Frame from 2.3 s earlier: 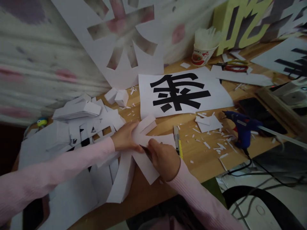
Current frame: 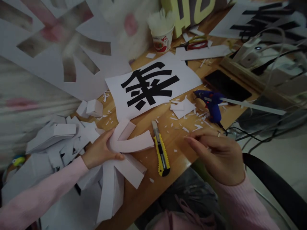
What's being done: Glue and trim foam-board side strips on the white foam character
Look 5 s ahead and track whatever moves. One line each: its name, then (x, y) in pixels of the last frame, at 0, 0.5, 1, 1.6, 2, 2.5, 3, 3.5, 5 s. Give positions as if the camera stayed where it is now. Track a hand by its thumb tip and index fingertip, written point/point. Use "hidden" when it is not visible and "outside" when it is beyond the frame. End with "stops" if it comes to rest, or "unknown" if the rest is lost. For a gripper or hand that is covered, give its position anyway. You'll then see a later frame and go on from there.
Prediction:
white foam character: (114, 148) (110, 150) (111, 149) (113, 148) (112, 149) (110, 148) (100, 149) (117, 144) (116, 131)
left hand: (125, 155)/(118, 128) (125, 155)/(121, 129) (125, 155)/(118, 129) (125, 157)/(120, 128) (125, 157)/(120, 127) (123, 156)/(117, 128) (120, 172)/(120, 145) (118, 160)/(136, 147) (108, 122)/(111, 111)
right hand: (185, 141)/(190, 149) (122, 191)/(125, 160) (128, 177)/(123, 159) (143, 153)/(144, 162) (175, 125)/(175, 130) (139, 161)/(142, 170) (149, 149)/(139, 144) (173, 140)/(186, 160) (133, 147)/(136, 149)

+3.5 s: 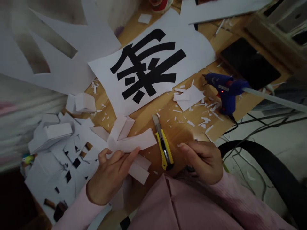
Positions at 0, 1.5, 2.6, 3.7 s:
white foam character: (117, 147) (113, 135) (115, 146) (119, 146)
left hand: (121, 163)/(137, 148) (101, 129)/(102, 115) (124, 123)/(129, 123) (121, 125)/(129, 125)
right hand: (179, 145)/(193, 166) (135, 147)/(138, 149) (155, 134)/(169, 149) unknown

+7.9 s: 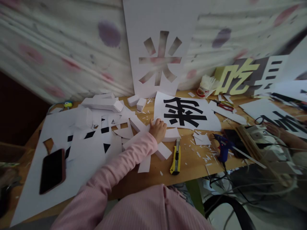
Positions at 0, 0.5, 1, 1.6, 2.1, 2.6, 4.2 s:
white foam character: (150, 135) (151, 136) (151, 133) (159, 132) (151, 131) stops
left hand: (164, 128)/(165, 129) (162, 127)/(166, 130) (168, 126)/(165, 128) (169, 126)/(167, 125) (164, 125)/(165, 123) (153, 141)/(160, 139) (158, 140)/(160, 141)

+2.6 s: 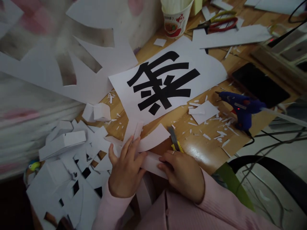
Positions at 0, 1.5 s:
left hand: (139, 164)/(146, 155) (144, 160)/(148, 158)
right hand: (160, 164)/(161, 166) (149, 164)/(150, 158)

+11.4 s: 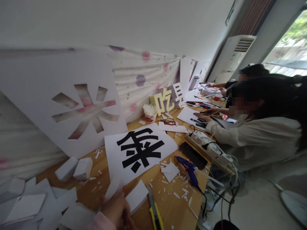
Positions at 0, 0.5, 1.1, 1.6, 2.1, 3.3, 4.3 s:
white foam character: hidden (109, 219) (107, 226) (109, 220) (107, 221) (99, 229) (103, 228)

